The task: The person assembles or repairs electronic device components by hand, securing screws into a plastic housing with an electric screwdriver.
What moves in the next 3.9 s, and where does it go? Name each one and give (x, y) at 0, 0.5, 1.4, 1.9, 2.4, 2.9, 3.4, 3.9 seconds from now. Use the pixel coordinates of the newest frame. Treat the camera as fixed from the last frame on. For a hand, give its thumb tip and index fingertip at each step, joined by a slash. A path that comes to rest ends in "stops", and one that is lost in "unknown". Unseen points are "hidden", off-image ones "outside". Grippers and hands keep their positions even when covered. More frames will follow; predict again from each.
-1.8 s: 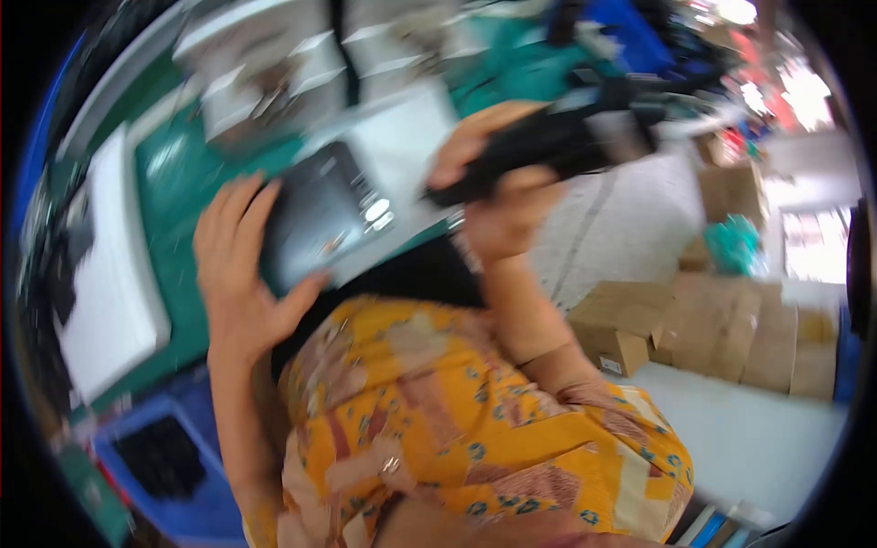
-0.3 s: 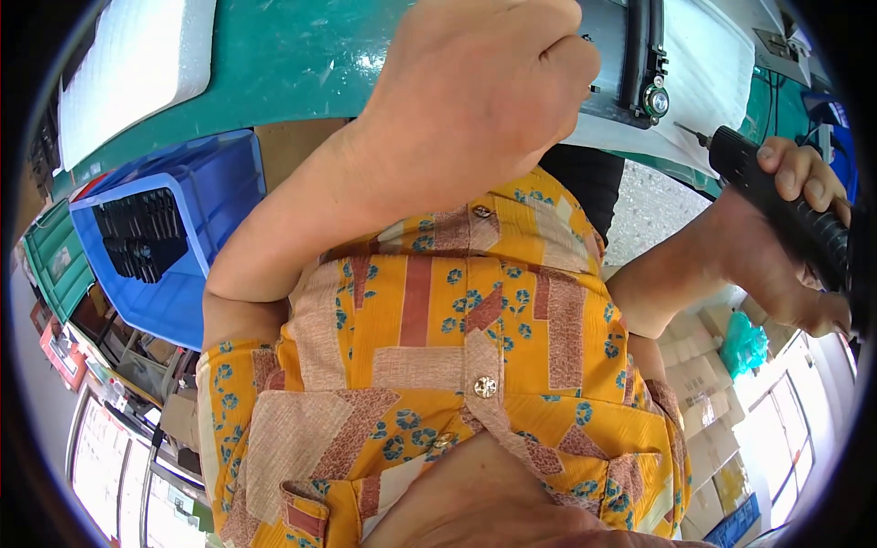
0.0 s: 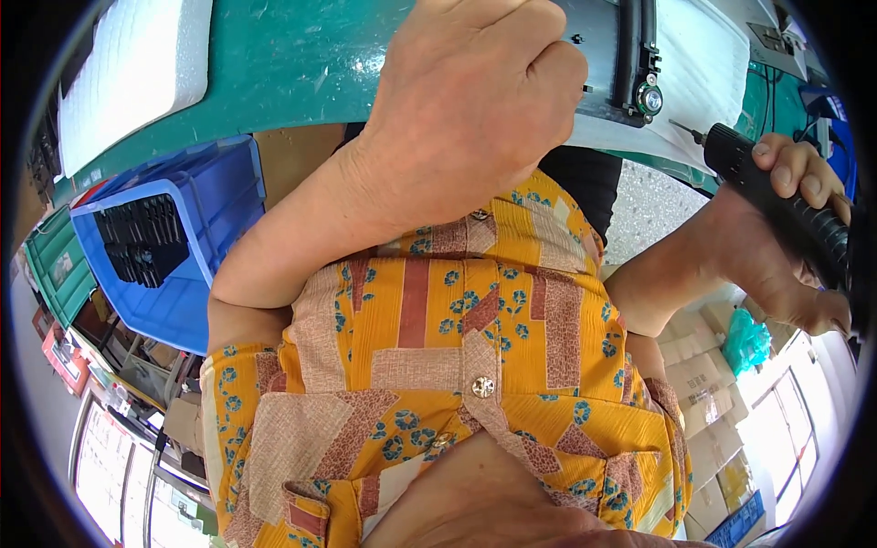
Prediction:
black electric screwdriver: (792, 208) (854, 269) hidden hidden hidden (790, 225) (788, 215) (781, 193)
black plastic housing plate with roller: (595, 48) (557, 37) (556, 35) (558, 31) (551, 35) (576, 54) (586, 56) (593, 49)
left hand: (538, 81)/(545, 83) (535, 112)/(551, 104) (532, 111)/(548, 93) (532, 103)/(551, 88) (538, 101)/(545, 93) (539, 103)/(544, 94) (550, 99)/(543, 99) (553, 90)/(550, 87)

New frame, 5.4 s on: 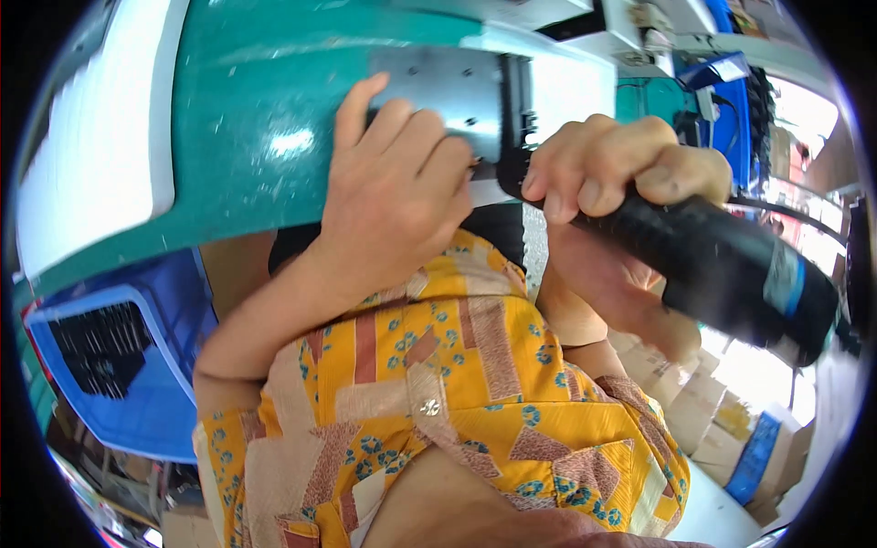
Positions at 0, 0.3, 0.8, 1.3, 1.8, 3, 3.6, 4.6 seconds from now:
black electric screwdriver: (678, 247) (768, 203) (788, 142) (758, 99) (736, 131) (614, 167) (567, 202) (549, 235)
black plastic housing plate with roller: (449, 107) (448, 108) (426, 120) (427, 109) (429, 112) (460, 125) (461, 128) (479, 123)
left hand: (456, 171)/(454, 170) (430, 173)/(443, 166) (402, 196)/(414, 181) (401, 180)/(414, 166) (411, 176)/(419, 170) (422, 181)/(416, 158) (428, 185)/(419, 165) (442, 186)/(436, 162)
right hand: (662, 399)/(668, 195) (786, 304)/(794, 183) (816, 307)/(818, 146) unknown

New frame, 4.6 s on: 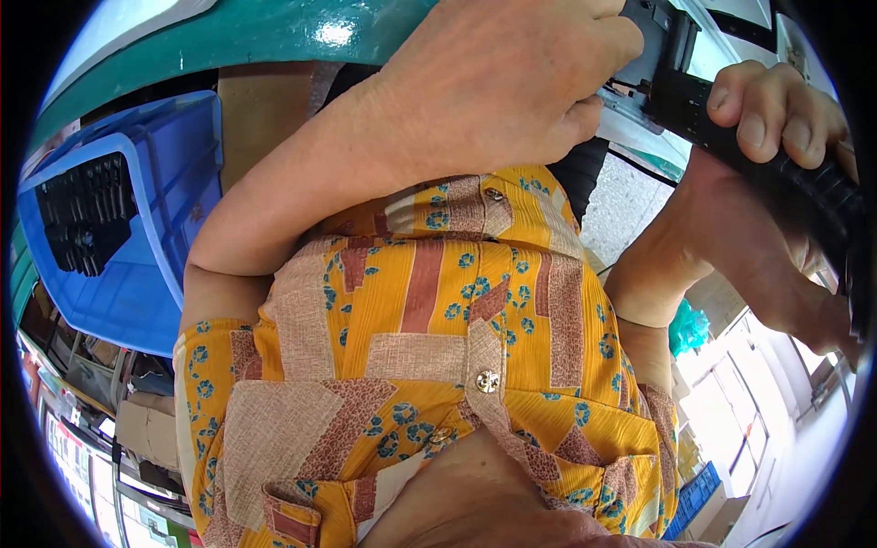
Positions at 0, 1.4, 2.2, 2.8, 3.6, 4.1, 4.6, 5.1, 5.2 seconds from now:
black electric screwdriver: (774, 167) (776, 155) (769, 146) (776, 150) (773, 134) stops
black plastic housing plate with roller: (650, 48) (603, 30) (620, 23) outside (121, 414) (113, 262) (109, 244) (105, 254) (105, 254)
left hand: (579, 90)/(595, 61) (547, 38)/outside (573, 64)/outside (550, 18)/outside (87, 307)/(78, 293) (119, 237)/(123, 234) (107, 234)/(113, 220) (119, 219)/(127, 202) (139, 183)/(148, 175)

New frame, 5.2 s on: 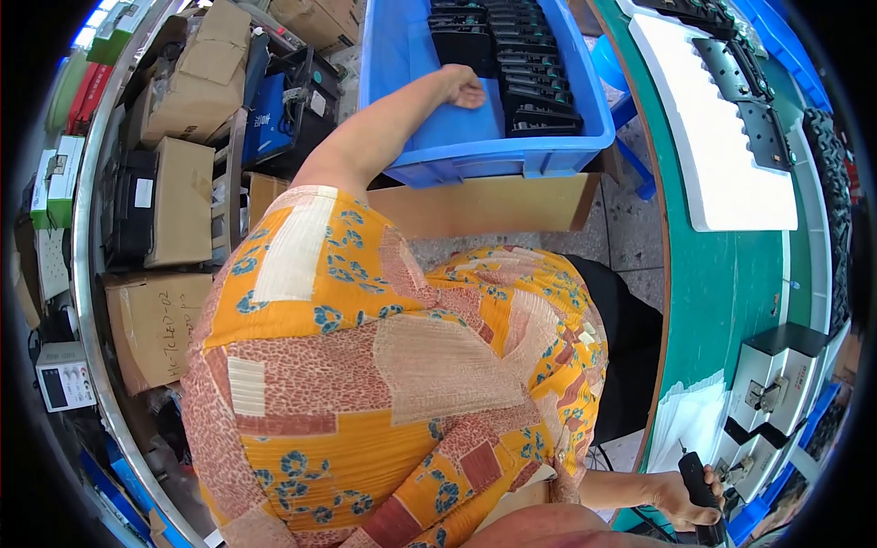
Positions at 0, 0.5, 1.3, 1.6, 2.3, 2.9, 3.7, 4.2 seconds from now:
black electric screwdriver: (700, 497) (702, 503) (690, 512) stops
black plastic housing plate with roller: (765, 134) (765, 134) (765, 134) (765, 134) (762, 138) (773, 145) (769, 149) (771, 166)
left hand: (476, 79)/(479, 88) (478, 74)/(481, 79) (734, 128)/(731, 110) (776, 163)/(773, 115) (773, 168)/(767, 123) (764, 151)/(770, 148) (768, 145)/(778, 156) (765, 172)/(762, 123)
right hand: (719, 514)/(720, 495) (709, 515)/(718, 496) (690, 522)/(706, 499) stops

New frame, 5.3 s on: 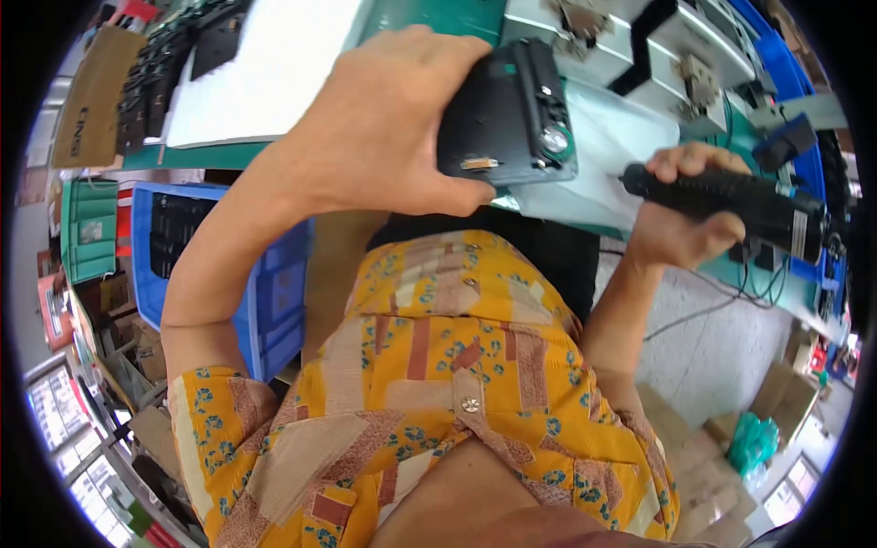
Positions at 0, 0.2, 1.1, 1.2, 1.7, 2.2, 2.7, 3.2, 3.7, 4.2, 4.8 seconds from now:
black electric screwdriver: (726, 203) (727, 196) (705, 197) (704, 197) (701, 198) (703, 201) (698, 193) (700, 196) (702, 198) (704, 201) (728, 229)
black plastic housing plate with roller: (502, 116) (552, 144) (563, 144) (567, 143) (484, 144) (476, 132) (469, 149) (471, 148) (563, 148) (539, 141) (532, 142)
left hand: (461, 165)/(495, 46) (515, 165)/(564, 89) (555, 180)/(575, 164) (563, 188)/(583, 166) (579, 192)/(584, 186) (570, 195)/(572, 175) (569, 187)/(563, 176) (575, 184)/(566, 173) (554, 201)/(557, 181) (562, 192)/(580, 183) (557, 221)/(586, 195)
right hand: (732, 236)/(720, 150) (736, 220)/(718, 143) (770, 303)/(738, 182) (768, 310)/(738, 186) (757, 296)/(727, 180) (760, 318)/(739, 195) (757, 313)/(731, 181) unknown

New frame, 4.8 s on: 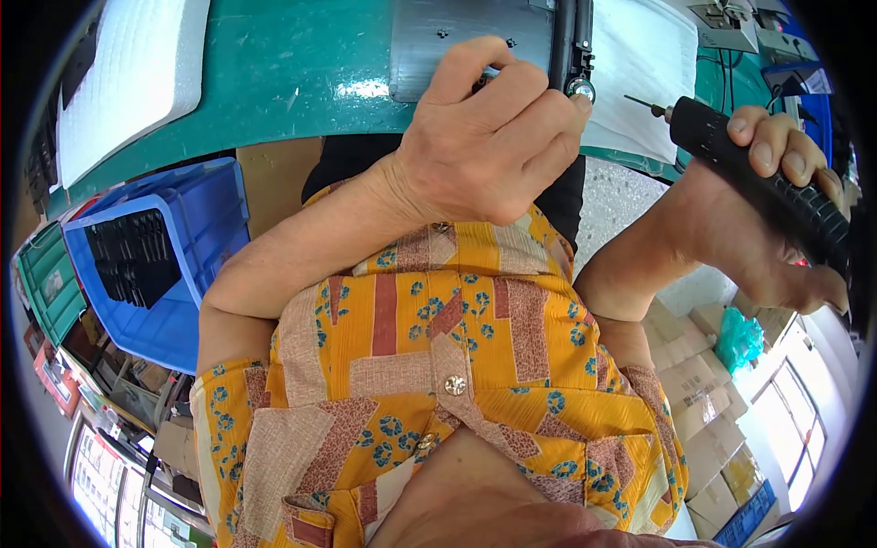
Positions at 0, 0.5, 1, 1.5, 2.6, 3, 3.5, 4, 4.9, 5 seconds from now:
black electric screwdriver: (773, 189) (751, 151) (740, 143) (747, 145) (741, 141) (739, 145) (755, 145) hidden hidden hidden
black plastic housing plate with roller: (491, 34) (410, 31) (413, 41) (571, 71) (409, 48) (572, 84) (522, 27) (498, 39) (516, 39) (516, 40)
left hand: (540, 141)/(583, 109) (565, 90)/(586, 88) (576, 94)/(548, 96) (541, 71)/(555, 71) (565, 93)/(566, 91) (535, 94)/(550, 94) (544, 110)/(569, 94) (559, 136)/(587, 115) (579, 144)/(600, 115) (579, 145)/(600, 116)
right hand: (813, 349)/(824, 202) (813, 287)/(802, 140) (805, 255)/(783, 139) (803, 273)/(797, 155) (786, 268)/(784, 140) (780, 283)/(778, 136) (810, 305)/(805, 141) unknown

